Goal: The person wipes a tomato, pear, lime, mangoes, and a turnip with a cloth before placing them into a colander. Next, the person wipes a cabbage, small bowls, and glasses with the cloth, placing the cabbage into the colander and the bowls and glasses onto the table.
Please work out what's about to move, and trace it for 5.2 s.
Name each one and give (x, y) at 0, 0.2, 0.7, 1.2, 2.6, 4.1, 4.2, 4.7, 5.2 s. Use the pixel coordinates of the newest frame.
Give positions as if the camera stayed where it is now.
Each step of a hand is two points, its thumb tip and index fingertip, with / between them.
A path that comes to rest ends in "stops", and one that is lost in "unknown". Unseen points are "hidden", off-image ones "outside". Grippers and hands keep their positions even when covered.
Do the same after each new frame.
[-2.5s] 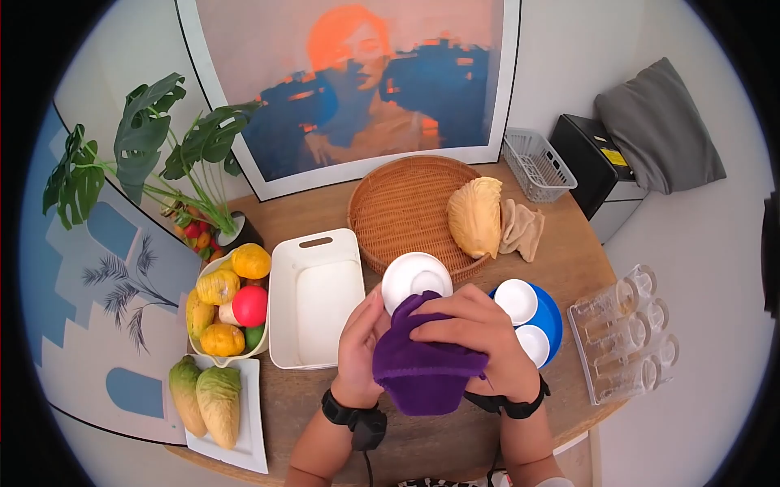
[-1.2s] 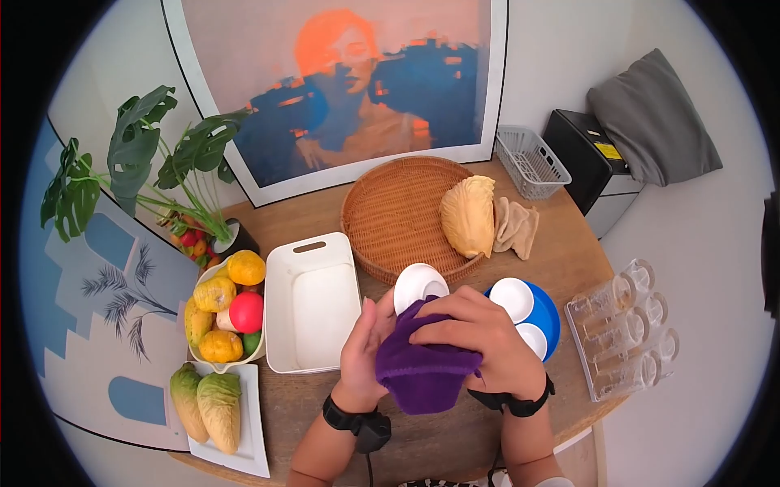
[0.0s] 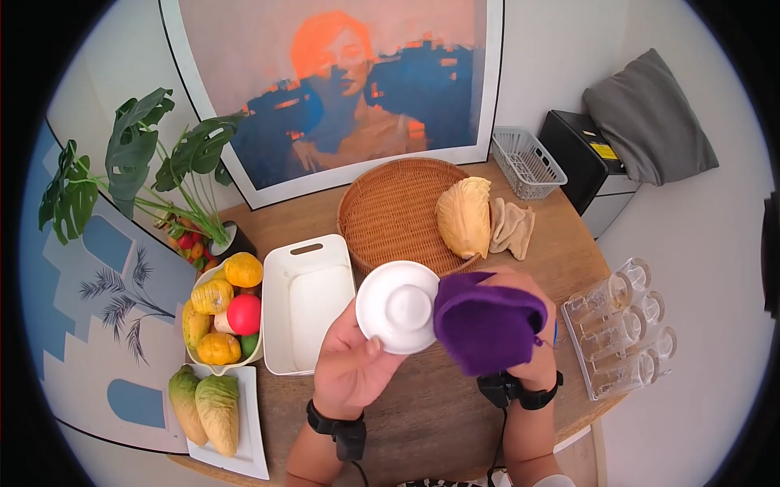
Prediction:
purple cloth: (487, 323) (439, 353) (457, 310) (548, 261) (617, 267) (476, 356) (479, 360) (472, 349) (466, 327)
small white bowl: (400, 307) (398, 292) (429, 310) (459, 327) (509, 292) stops
small white bowl: (525, 343) (525, 343) (525, 343) (525, 343) (520, 347) (439, 306) (443, 308) (433, 305) hidden
left hand: (380, 341)/(392, 279) (361, 315)/(390, 275) (439, 354)/(451, 315) (435, 350)/(457, 306) (507, 343)/(492, 343) (446, 369)/(438, 269) (450, 378)/(448, 277) (450, 379)/(432, 280) (453, 381)/(435, 275)
right hand: (482, 338)/(485, 284) (443, 358)/(439, 316) (462, 323)/(465, 276) (529, 280)/(557, 243) (606, 271)/(623, 252) (469, 364)/(468, 318) (465, 362)/(473, 317) (468, 357)/(469, 315) (468, 338)/(477, 296)

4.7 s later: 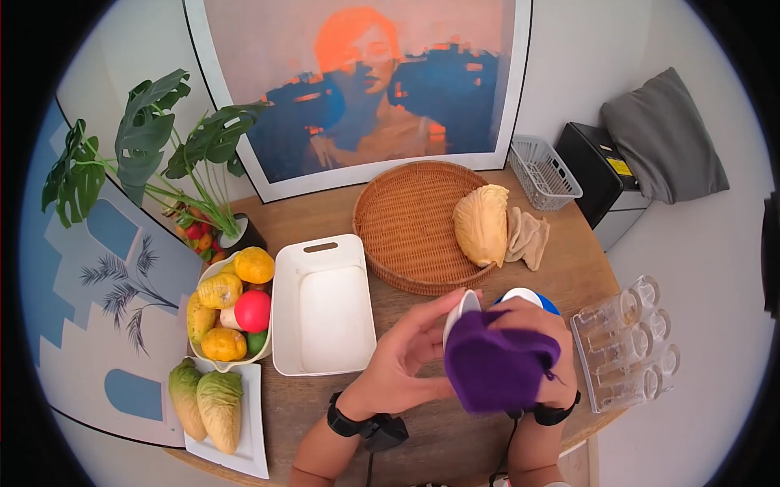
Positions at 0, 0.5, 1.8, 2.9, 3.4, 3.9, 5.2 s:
purple cloth: (497, 362) (492, 339) (533, 286) (528, 286) (464, 336) (514, 309) (518, 309)
small white bowl: (462, 317) hidden (481, 326) (476, 326) (466, 280) (443, 302) (437, 301)
left hand: (474, 390)/(460, 290) (474, 392)/(463, 285) (460, 347)/(480, 319) (446, 325)/(479, 312) (411, 320)/(447, 302) (413, 324)/(435, 280) (380, 304)/(423, 274)
right hand: (493, 369)/(496, 328) (494, 350)/(505, 309) (514, 306)/(537, 268) (511, 305)/(534, 270) (466, 347)/(476, 300) (506, 321)/(528, 275) (500, 325)/(518, 281)

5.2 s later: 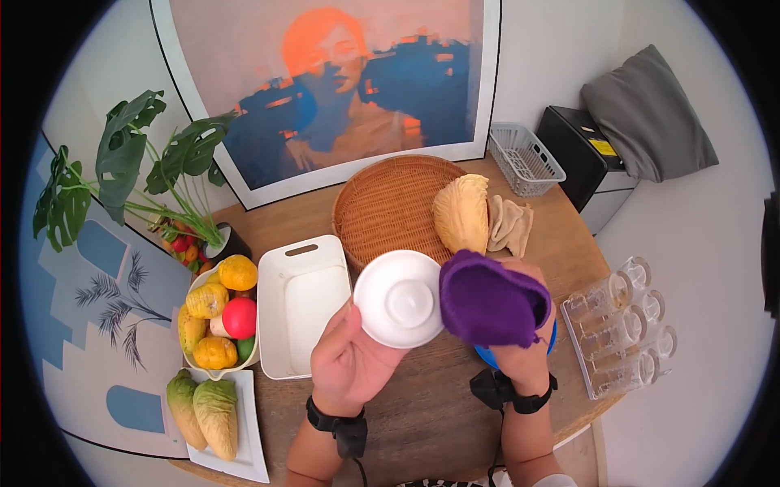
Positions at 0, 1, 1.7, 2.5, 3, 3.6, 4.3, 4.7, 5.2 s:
purple cloth: (492, 301) (588, 260) (637, 273) (636, 272) (686, 315) (704, 344) (702, 339) (695, 321) (568, 338)
small white bowl: (401, 298) (462, 307) (506, 296) (505, 279) stops
gold-rimmed drinking glass: (601, 297) (601, 297) (601, 297) (601, 297) (601, 297) (601, 297) (608, 291) (629, 268) (494, 270)
left hand: (348, 304)/(392, 271) (452, 325)/(462, 303) (502, 327)/(519, 302) (501, 373)/(525, 351) (599, 345)/(617, 303) (628, 349)/(630, 303) (605, 314)/(605, 264) (626, 303)/(627, 237) (497, 329)/(516, 269)
right hand: (474, 318)/(491, 271) (561, 270)/(589, 246) (617, 276)/(640, 262) (619, 275)/(640, 258) (672, 316)/(687, 298) (690, 348)/(700, 326) (690, 347)/(700, 321) (685, 326)/(696, 305) (561, 345)/(588, 291)

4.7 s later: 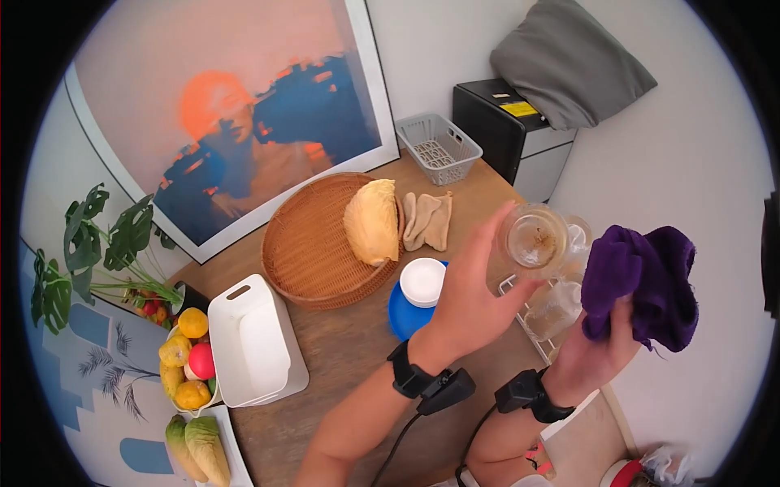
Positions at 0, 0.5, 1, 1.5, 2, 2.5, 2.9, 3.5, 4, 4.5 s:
purple cloth: (641, 285) (367, 354) (305, 365) (407, 286) (389, 325) (391, 292) (329, 382) (326, 373) (416, 319) (394, 316)
gold-rimmed drinking glass: (531, 239) (333, 287) (315, 296) (318, 357) (285, 327) (337, 359) (305, 317) (307, 316) (311, 354) (320, 341)
left hand: (534, 282)/(509, 205) (360, 340)/(334, 284) (321, 338)/(290, 289) (337, 397)/(308, 319) (246, 335)/(284, 281) (318, 358)/(339, 304) (296, 322)/(301, 294) (295, 319)/(307, 298) (265, 344)/(313, 287) (269, 323)/(326, 293)
right hand: (624, 296)/(640, 262) (353, 362)/(386, 298) (295, 377)/(309, 324) (381, 323)/(412, 262) (377, 322)/(381, 285) (370, 314)/(397, 255) (328, 385)/(325, 345) (327, 378)/(327, 331) (367, 305)/(386, 280) (362, 313)/(375, 271)

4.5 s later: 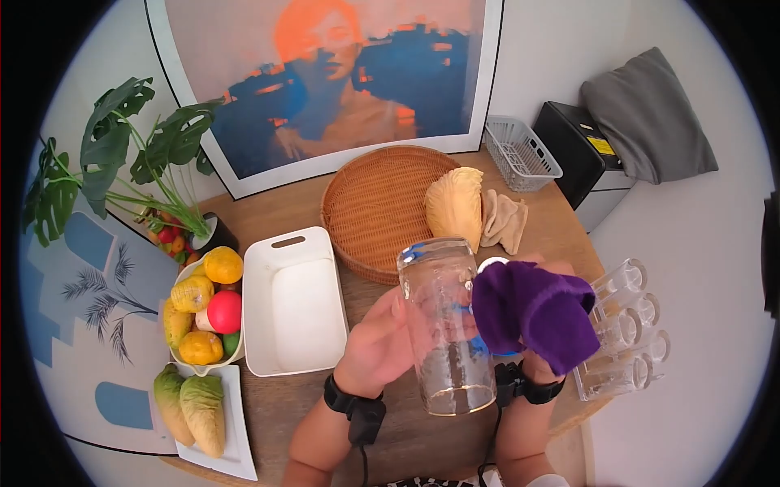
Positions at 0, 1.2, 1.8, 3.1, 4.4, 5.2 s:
purple cloth: (536, 313) (570, 281) (581, 263) (512, 334) (590, 267) (526, 318)
gold-rimmed drinking glass: (446, 326) (469, 302) (476, 259) (464, 250) (485, 306) (430, 291)
left hand: (396, 296)/(449, 273) (403, 298)/(448, 259) (432, 304)/(444, 271) (416, 306)/(424, 247) (438, 349)/(452, 281) (388, 286)/(387, 238)
right hand: (503, 304)/(523, 265) (554, 304)/(557, 261) (563, 275)/(576, 241) (499, 325)/(502, 281) (576, 283)/(592, 250) (505, 352)/(512, 298)

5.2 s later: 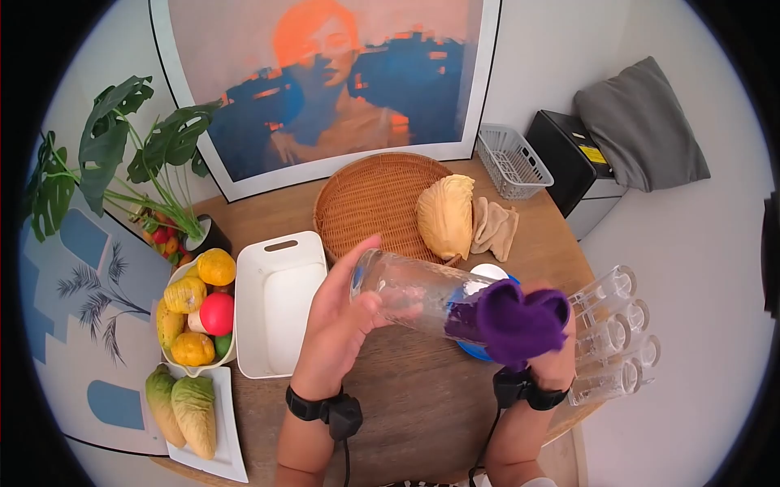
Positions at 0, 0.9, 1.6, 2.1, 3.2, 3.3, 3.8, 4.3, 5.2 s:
purple cloth: (514, 323) (506, 365) (547, 261) (577, 291) (447, 390) (459, 413) (540, 338) (537, 344) (572, 431)
gold-rimmed drinking glass: (420, 296) (437, 325) (460, 302) (469, 340) (414, 420) (401, 442) (370, 320) (360, 304) (407, 325)
left hand: (379, 290)/(379, 243) (388, 292)/(403, 314) (422, 325)/(405, 280) (430, 335)/(441, 334) (439, 413)/(439, 359) (428, 440)/(443, 383) (397, 337)/(358, 308) (384, 323)/(339, 294) (602, 365)/(599, 316)
right hand: (493, 356)/(501, 304) (506, 373)/(513, 329) (532, 280)/(545, 242) (538, 303)/(574, 276) (451, 399)/(461, 374) (453, 423)/(461, 395) (542, 347)/(552, 311) (533, 359)/(548, 318) (553, 452)/(574, 406)

